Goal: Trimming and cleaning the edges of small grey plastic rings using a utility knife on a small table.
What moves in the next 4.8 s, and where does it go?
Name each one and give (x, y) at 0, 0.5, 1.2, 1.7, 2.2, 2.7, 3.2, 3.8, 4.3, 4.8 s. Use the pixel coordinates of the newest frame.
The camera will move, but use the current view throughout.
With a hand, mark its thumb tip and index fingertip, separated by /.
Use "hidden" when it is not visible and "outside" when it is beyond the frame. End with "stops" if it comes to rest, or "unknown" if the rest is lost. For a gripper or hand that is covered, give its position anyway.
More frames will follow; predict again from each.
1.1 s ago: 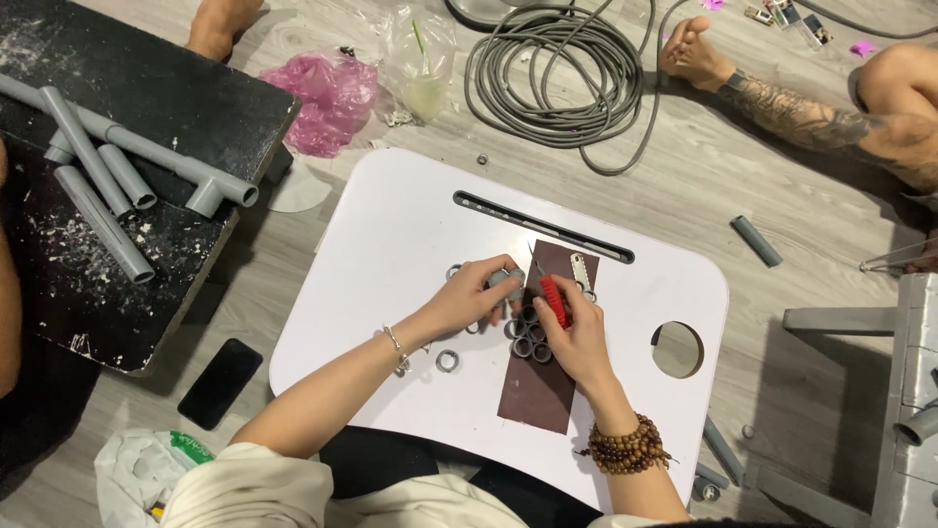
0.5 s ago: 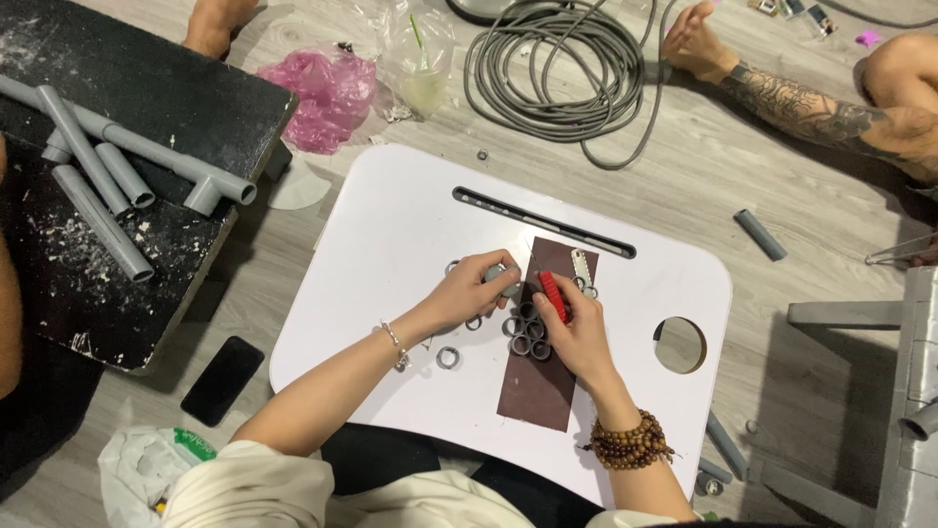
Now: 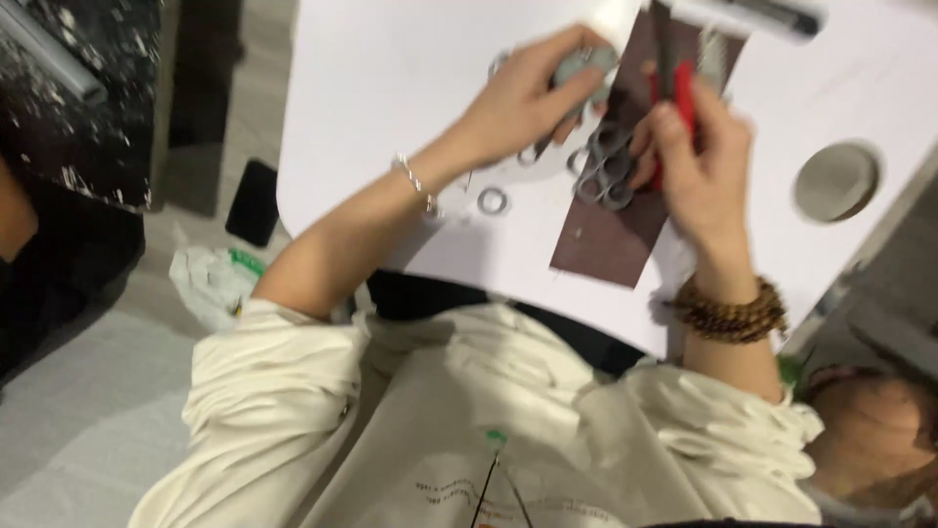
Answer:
red-handled utility knife: (674, 97) (653, 118) (642, 126) (641, 125) (637, 122) (632, 119) (646, 122) (613, 190) (575, 214) (583, 194)
rounded grey plastic pipe piece: (583, 70) (593, 62) (592, 53) (585, 51) (585, 51) (582, 57) (596, 76) (557, 161) (509, 202) (498, 196)
left hand: (605, 72)/(608, 73) (616, 87)/(628, 49) (617, 71)/(607, 70) (610, 57)/(588, 95) (610, 61)/(583, 94) (603, 68)/(565, 87) (618, 103)/(628, 74) (572, 198)/(573, 186) (536, 230)/(540, 226) (522, 220)/(529, 209)
right hand: (662, 100)/(647, 69) (638, 125)/(638, 96) (627, 136)/(645, 91) (624, 136)/(655, 86) (619, 131)/(655, 82) (614, 126)/(652, 79) (624, 141)/(661, 87) (595, 213)/(619, 185) (561, 229)/(589, 207) (561, 210)/(585, 188)

